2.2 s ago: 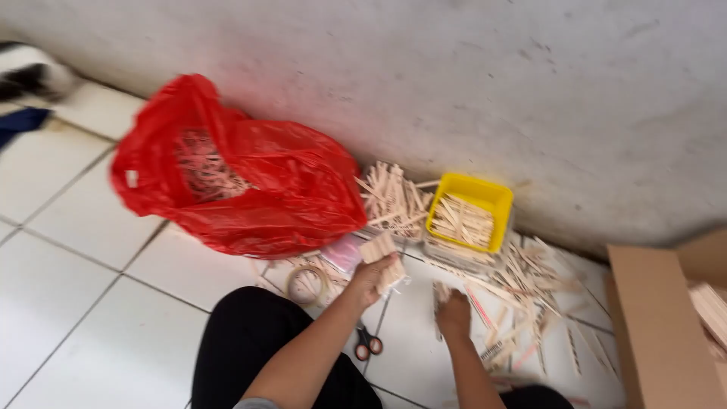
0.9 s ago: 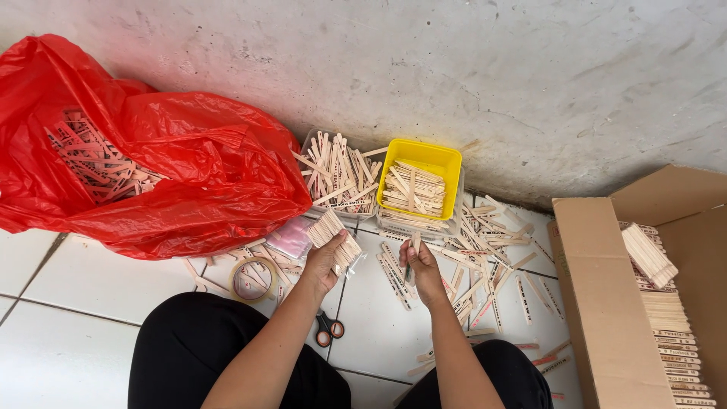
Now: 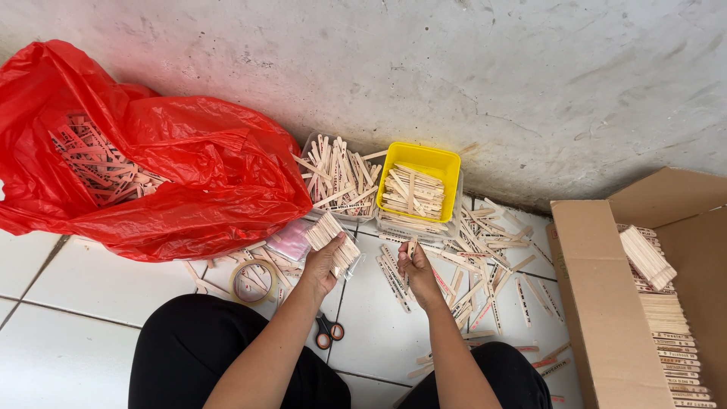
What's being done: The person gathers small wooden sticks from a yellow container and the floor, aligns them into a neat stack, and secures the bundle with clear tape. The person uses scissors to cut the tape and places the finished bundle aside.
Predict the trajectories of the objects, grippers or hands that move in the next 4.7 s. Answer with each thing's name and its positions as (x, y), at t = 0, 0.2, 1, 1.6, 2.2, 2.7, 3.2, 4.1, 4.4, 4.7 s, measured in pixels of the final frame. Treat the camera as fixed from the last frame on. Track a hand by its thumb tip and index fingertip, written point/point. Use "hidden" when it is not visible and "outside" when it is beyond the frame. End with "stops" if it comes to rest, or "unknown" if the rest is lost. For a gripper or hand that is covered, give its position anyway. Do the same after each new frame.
clear plastic packet of wooden sticks: (334, 243) (334, 243) (330, 241) (330, 240) (329, 240) (333, 242) (340, 243) (341, 240) (347, 242) (362, 252)
small bunch of wooden sticks: (410, 253) (409, 252) (377, 262) (372, 264) (373, 258) (364, 264) (365, 258) (366, 269) (373, 271) hidden
left hand: (344, 235)/(336, 234) (344, 235)/(336, 234) (339, 230)/(332, 231) (340, 229)/(333, 229) (340, 229)/(333, 231) (344, 233)/(335, 233) (355, 237)/(344, 233) (362, 242)/(345, 232) (365, 246)/(351, 234) (381, 259)/(371, 250)
right hand: (402, 252)/(400, 250) (401, 251)/(398, 252) (370, 264)/(366, 258) (365, 268)/(364, 261) (371, 260)/(371, 266) (368, 269)/(369, 275) (371, 266)/(374, 265) (372, 292)/(368, 262) (378, 298)/(374, 269) (367, 280)/(389, 256)

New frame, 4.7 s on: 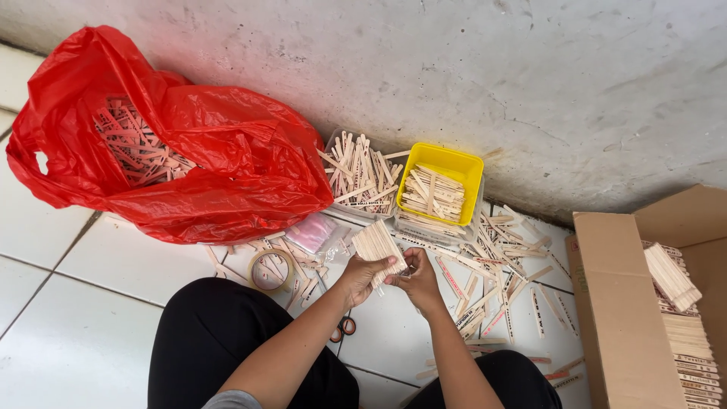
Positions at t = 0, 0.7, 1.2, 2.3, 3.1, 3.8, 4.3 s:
clear plastic packet of wooden sticks: (379, 250) (366, 244) (364, 243) (368, 240) (369, 241) (366, 237) (362, 235)
small bunch of wooden sticks: (406, 262) (407, 265) (432, 248) (423, 251) (422, 250) (423, 245) (387, 262)
left hand: (399, 258)/(388, 248) (367, 232)/(365, 233) (364, 231)/(362, 231) (369, 229)/(366, 228) (370, 230)/(368, 229) (375, 235)/(370, 229) (372, 232)/(363, 224)
right hand: (383, 278)/(406, 255) (415, 275)/(419, 272) (428, 253)/(420, 250) (411, 248)/(410, 247) (416, 251)/(413, 247) (419, 249)/(413, 255) (391, 269)/(389, 277)

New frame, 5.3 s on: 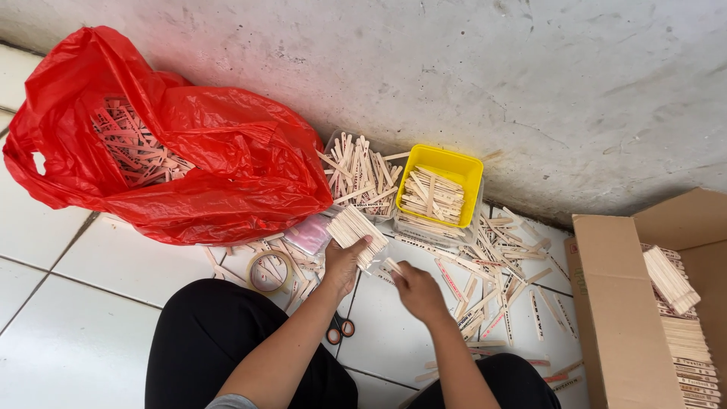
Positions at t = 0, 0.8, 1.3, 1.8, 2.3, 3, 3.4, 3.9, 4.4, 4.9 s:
clear plastic packet of wooden sticks: (358, 236) (366, 236) (370, 235) (369, 234) (368, 234) (367, 231) (368, 232) stops
few printed wooden sticks: hidden hidden hidden hidden hidden (437, 178) (441, 168) (446, 168) (438, 174) (458, 271)
left hand: (373, 237)/(357, 227) (380, 236)/(366, 228) (380, 236)/(373, 226) (379, 234)/(372, 225) (379, 233)/(371, 224) (378, 232)/(370, 222) (378, 232)/(370, 223) (379, 232)/(371, 222) (373, 226)/(369, 220) (377, 236)/(376, 224)
right hand: (395, 277)/(395, 276) (444, 204)/(445, 194) (437, 190)/(440, 185) (445, 196)/(438, 185) (444, 188)/(445, 183) (441, 185)/(446, 184) (441, 180)/(445, 189) (452, 178)/(455, 168) (437, 179)/(442, 179) (444, 271)/(444, 259)

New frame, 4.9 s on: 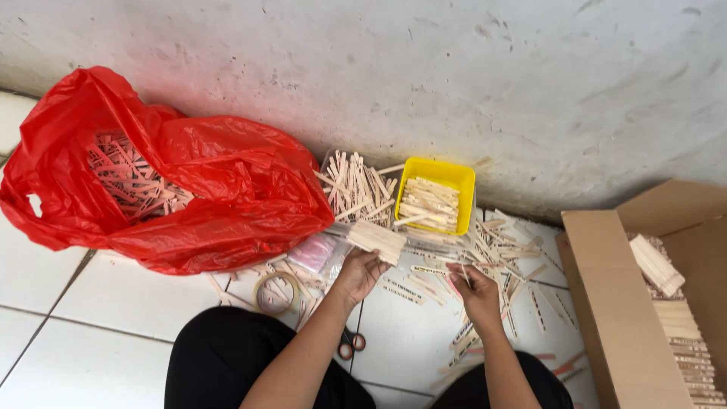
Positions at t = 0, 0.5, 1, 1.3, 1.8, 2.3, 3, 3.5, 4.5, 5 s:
clear plastic packet of wooden sticks: (376, 242) (372, 251) (369, 254) (369, 255) (370, 256) (390, 263) (409, 273) (390, 274) (364, 263) (371, 265)
few printed wooden sticks: (463, 275) (448, 283) (445, 286) (443, 284) (418, 288) (432, 288) hidden hidden (402, 288) (408, 288)
left hand: (381, 248)/(379, 237) (372, 265)/(371, 254) (383, 270)/(371, 255) (384, 269)/(370, 255) (388, 275)/(367, 258) (404, 289)/(384, 267) (406, 277)/(413, 288) (395, 271)/(391, 267) (379, 259)/(365, 255) (390, 270)/(372, 260)
right hand: (450, 276)/(448, 264) (440, 286)/(439, 276) (437, 288)/(434, 278) (436, 286)/(434, 276) (418, 294)/(414, 283) (405, 299)/(416, 277) (399, 308)/(421, 265) (380, 315)/(403, 274) (413, 298)/(409, 283) (418, 298)/(404, 278)

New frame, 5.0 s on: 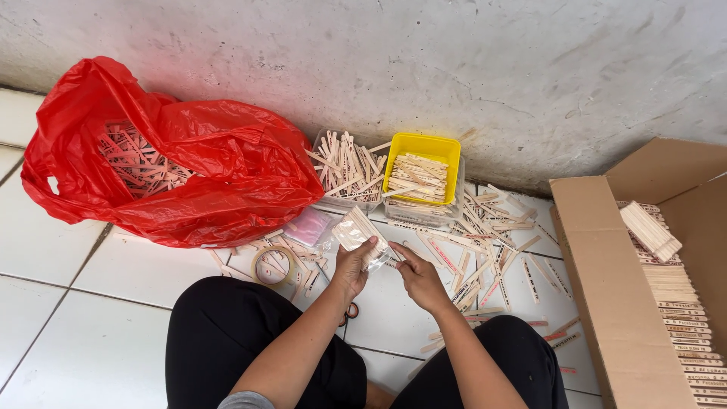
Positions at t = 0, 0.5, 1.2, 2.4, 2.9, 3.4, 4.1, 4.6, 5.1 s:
clear plastic packet of wooden sticks: (360, 236) (357, 234) (356, 232) (365, 245) (370, 243) (362, 240) (353, 229) (353, 225) (353, 223)
printed wooden stick: hidden hidden hidden hidden hidden hidden (410, 250) (379, 250) (378, 248)
left hand: (378, 240)/(361, 232) (378, 237)/(354, 228) (376, 241)/(363, 227) (369, 238)/(370, 242) (375, 239)/(374, 246) (369, 233)/(368, 242) (364, 220)/(356, 232) (365, 212)/(355, 227) (365, 210)/(356, 223)
right hand: (403, 264)/(389, 246) (400, 265)/(387, 248) (399, 267)/(382, 248) (383, 271)/(395, 236) (379, 264)/(387, 237) (368, 260)/(377, 238) (416, 255)/(415, 253) (387, 258)/(385, 256) (386, 256)/(385, 254)

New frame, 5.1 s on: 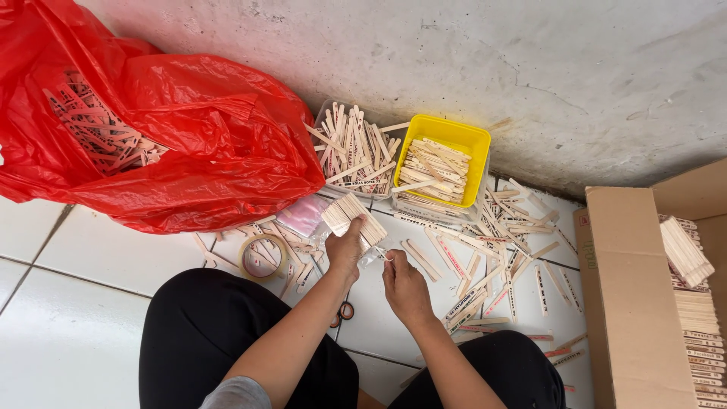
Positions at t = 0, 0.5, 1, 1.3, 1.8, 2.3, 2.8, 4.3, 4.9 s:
clear plastic packet of wooden sticks: (354, 223) (354, 223) (359, 223) (364, 222) (361, 219) (386, 241) (378, 234) (352, 223) (353, 222)
printed wooden stick: (381, 253) (378, 252) (381, 252) (384, 253) (392, 265) hidden hidden hidden hidden
left hand: (370, 211)/(358, 221) (370, 212)/(359, 220) (373, 217)/(363, 221) (382, 222)/(368, 220) (376, 221)/(365, 216) (405, 249)/(396, 244) (393, 241)/(380, 239) (374, 221)/(360, 227) (372, 226)/(357, 226)
right hand: (389, 265)/(388, 262) (389, 264)/(388, 262) (393, 266)/(392, 271) (392, 265)/(391, 272) (400, 284)/(390, 261) (395, 269)/(414, 238) (396, 278)/(411, 231) (400, 271)/(398, 267) (392, 269)/(389, 264)

